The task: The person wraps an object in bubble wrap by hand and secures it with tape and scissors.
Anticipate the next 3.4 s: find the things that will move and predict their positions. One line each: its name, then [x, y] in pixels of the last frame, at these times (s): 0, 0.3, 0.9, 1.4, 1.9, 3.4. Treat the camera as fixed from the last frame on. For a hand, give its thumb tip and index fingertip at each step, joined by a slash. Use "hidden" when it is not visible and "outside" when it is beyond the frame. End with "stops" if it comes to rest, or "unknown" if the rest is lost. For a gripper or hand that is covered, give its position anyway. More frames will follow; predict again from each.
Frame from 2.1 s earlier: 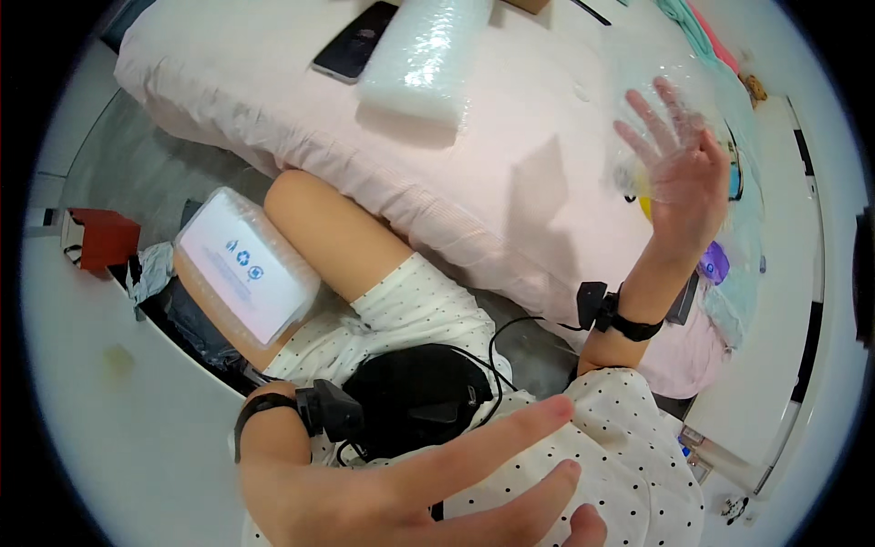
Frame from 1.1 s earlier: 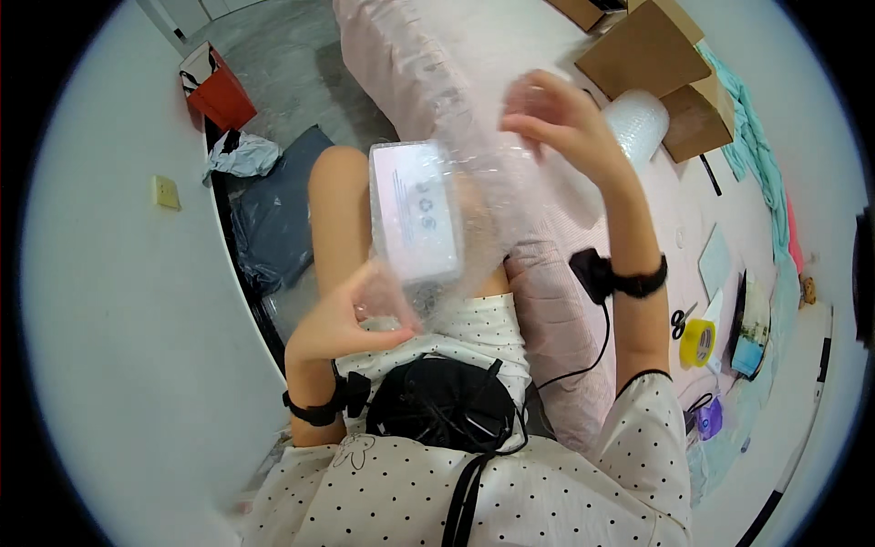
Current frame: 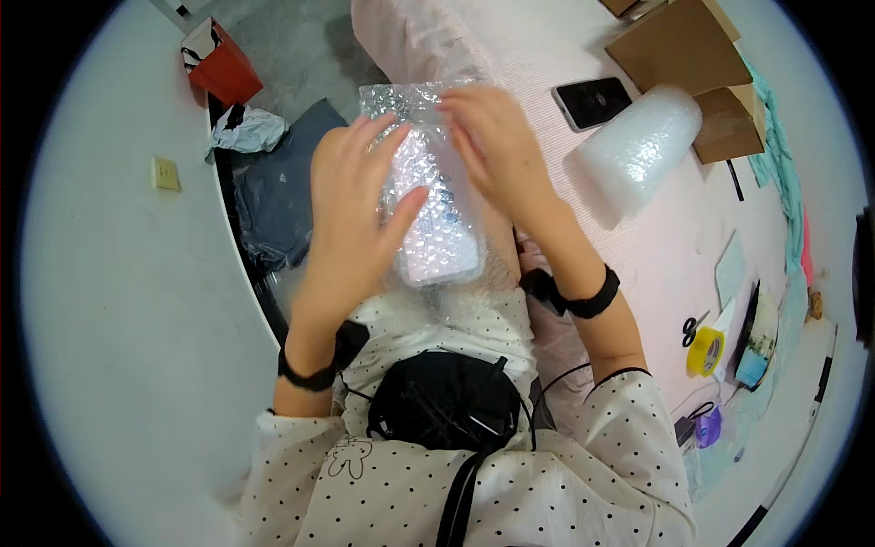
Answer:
bubble wrap sheet: [432, 198] [437, 207] [430, 216] [428, 224] [432, 189] [432, 189]
small clear tape roll: [703, 244] [703, 244] [703, 244] [703, 244] [703, 244] [468, 271]
left hand: [406, 192]/[385, 129] [424, 185]/[393, 133] [408, 157]/[410, 138] [396, 167]/[397, 142] [372, 144]/[356, 89] [465, 269]/[480, 242]
right hand: [451, 128]/[452, 95] [433, 154]/[435, 121] [441, 155]/[444, 135] [436, 166]/[445, 136] [699, 263]/[706, 259] [525, 308]/[532, 278]

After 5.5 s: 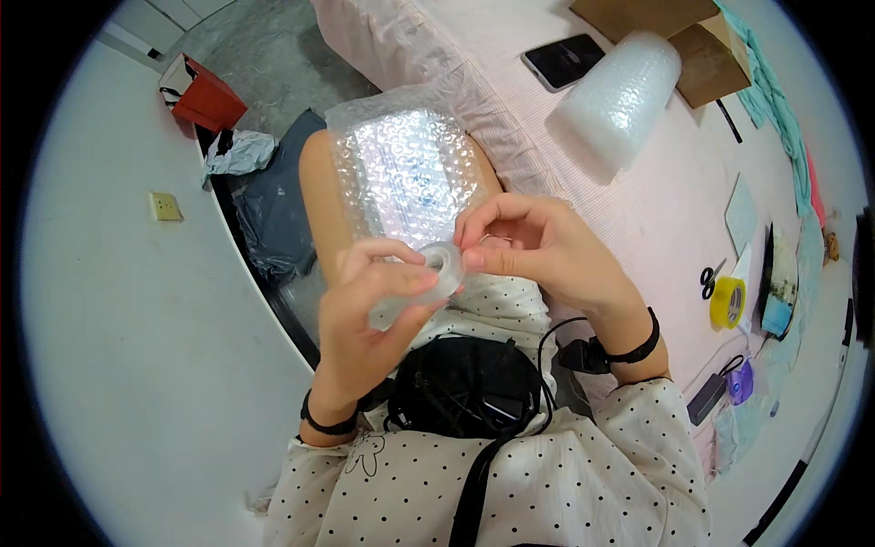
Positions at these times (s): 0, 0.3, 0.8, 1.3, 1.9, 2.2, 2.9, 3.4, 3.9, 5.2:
clear plastic box with white label: [406, 178] [406, 178] [406, 178] [406, 178] [406, 178] [406, 178] [406, 178] [406, 178] [406, 178] [401, 212]
bubble wrap sheet: [406, 170] [406, 170] [406, 170] [406, 170] [406, 170] [406, 170] [406, 170] [406, 170] [406, 170] [400, 206]
small clear tape roll: [436, 269] [440, 267] [421, 239] [440, 220] [403, 209] [394, 195] [371, 239] [395, 299] [450, 365] [377, 145]
left hand: [435, 302]/[427, 279] [442, 305]/[434, 280] [430, 272]/[411, 242] [440, 219]/[421, 186] [399, 172]/[366, 110] [381, 152]/[356, 104] [364, 187]/[348, 128] [379, 203]/[354, 127] [372, 203]/[341, 141] [395, 150]/[367, 119]
right hand: [473, 263]/[462, 251] [478, 242]/[473, 238] [462, 23]/[470, 30] [382, 67]/[385, 76] [362, 50]/[367, 54] [365, 72]/[371, 74] [355, 99]/[362, 100] [365, 146]/[371, 148] [369, 176]/[374, 171] [454, 245]/[428, 201]

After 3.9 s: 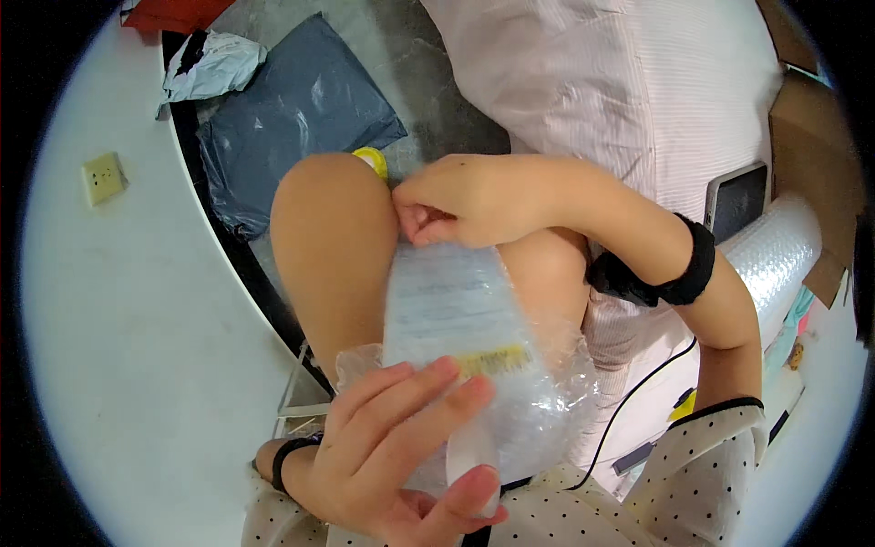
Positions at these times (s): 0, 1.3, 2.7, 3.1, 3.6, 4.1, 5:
clear plastic box with white label: [458, 342] [532, 486] [525, 434] [500, 383] [506, 392] [500, 387] [500, 387]
bubble wrap sheet: [465, 353] [537, 486] [526, 440] [504, 386] [507, 400] stops
small clear tape roll: [472, 462] [537, 380] [501, 412] [497, 412] [461, 397] [445, 395] [493, 411]
black-handled scissors: [696, 409] [696, 409] [696, 409] [696, 409] [696, 409] [688, 402] [662, 379]
left hand: [518, 524]/[501, 472] [551, 396]/[540, 355] [516, 422]/[518, 379] [512, 415]/[519, 383] [479, 408]/[459, 362] [471, 405]/[450, 356] [503, 426]/[487, 396]
right hand: [422, 241]/[429, 224] [544, 450]/[554, 449] [498, 459]/[496, 443] [484, 429]/[475, 410] [494, 439]/[481, 427] [691, 366]/[699, 359] [655, 393]/[666, 378]

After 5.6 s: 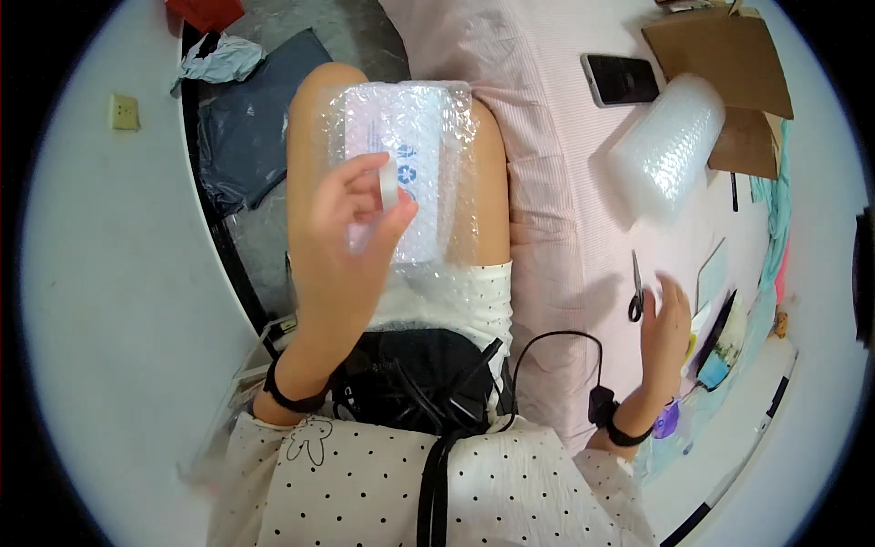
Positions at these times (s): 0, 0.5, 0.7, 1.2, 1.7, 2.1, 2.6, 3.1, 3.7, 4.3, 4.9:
clear plastic box with white label: [399, 164] [402, 166] [395, 151] [387, 189] [390, 165] [390, 178] [396, 164] [383, 136] [385, 152] [393, 143] [408, 153]
bubble wrap sheet: [406, 175] [396, 180] [392, 172] [387, 206] [387, 179] [387, 189] [391, 174] [379, 146] [382, 160] [389, 150] [403, 164]
small clear tape roll: [388, 185] [382, 236] [403, 303] [407, 311] [404, 302] [400, 295] [399, 286] [392, 238] [400, 231] hidden hidden
black-handled scissors: [636, 291] [636, 291] [636, 291] [636, 291] [636, 291] [636, 291] [636, 291] [636, 291] [636, 291] [636, 291] [642, 275]
left hand: [407, 206]/[386, 164] [404, 242]/[381, 213] [417, 305]/[390, 283] [422, 321]/[399, 321] [418, 313]/[395, 309] [413, 307]/[393, 304] [404, 276]/[389, 279] [392, 218]/[384, 222] [406, 202]/[399, 210] [408, 184]/[407, 189] [412, 198]/[413, 195]
right hand: [648, 298]/[659, 279] [450, 164]/[414, 134] [448, 144]/[410, 114] [427, 167]/[387, 126] [381, 181]/[389, 109] [385, 243]/[354, 187] [392, 231]/[367, 192] [376, 190]/[350, 153] [390, 195]/[361, 161] [405, 198]/[369, 167] [644, 293]/[652, 282]

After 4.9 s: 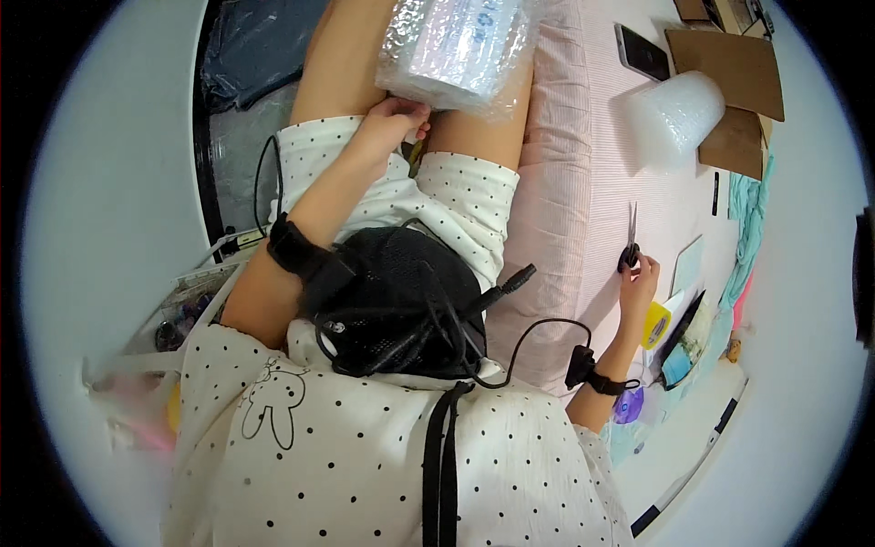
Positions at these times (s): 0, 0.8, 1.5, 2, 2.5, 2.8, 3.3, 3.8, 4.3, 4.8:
clear plastic box with white label: [462, 44] [462, 44] [462, 44] [462, 44] [462, 44] [462, 44] [467, 24] [482, 16] outside outside
bubble wrap sheet: [459, 46] [459, 46] [459, 46] [459, 46] [459, 46] [459, 46] [466, 27] [476, 20] [493, 0] outside
small clear tape roll: hidden hidden hidden hidden hidden hidden [414, 121] [380, 118] outside outside
black-handled scissors: [630, 242] [481, 143] [483, 134] [483, 132] [475, 145] [609, 187] [643, 212] stops
left hand: [429, 108]/[427, 109] [430, 114]/[427, 109] [429, 117]/[428, 111] [430, 113]/[429, 108] [430, 130]/[427, 111] [450, 122]/[427, 138] [452, 83]/[420, 103] [410, 67]/[407, 101] outside outside
right hand: [626, 265]/[635, 255] [501, 163]/[516, 158] [497, 146]/[511, 148] [491, 142]/[503, 131] [504, 170]/[508, 145] [604, 196]/[615, 202] [467, 101]/[527, 43] [463, 127]/[511, 49] [484, 28]/outside [541, 42]/[558, 19]

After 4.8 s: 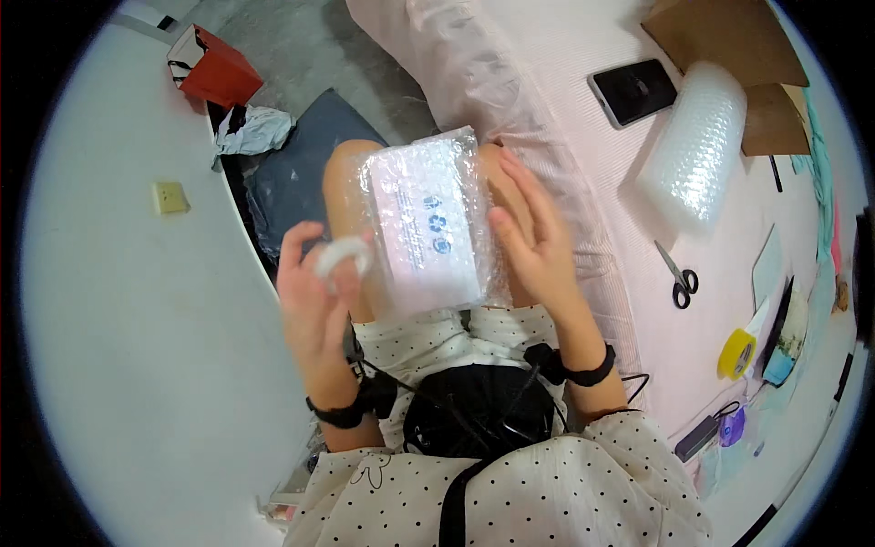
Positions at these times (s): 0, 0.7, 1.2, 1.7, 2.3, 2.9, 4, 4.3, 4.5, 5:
small clear tape roll: [343, 263] [422, 283] [429, 292] [429, 295] [423, 335] [423, 329] [390, 206] [379, 209] [379, 203] [388, 194]
left hand: [311, 282]/[317, 224] [426, 316]/[411, 276] [437, 320]/[424, 286] [437, 320]/[418, 292] [429, 354]/[413, 326] [432, 350]/[416, 318] [407, 211]/[391, 197] [399, 209]/[389, 201] [402, 206]/[387, 197] [412, 198]/[395, 190]
right hand: [494, 214]/[503, 168] [458, 302]/[452, 253] [470, 307]/[468, 282] [467, 316]/[465, 295] [451, 358]/[455, 330] [446, 344]/[465, 322] [507, 206]/[494, 208] [501, 211]/[486, 215] [496, 208]/[483, 212] [487, 206]/[472, 207]

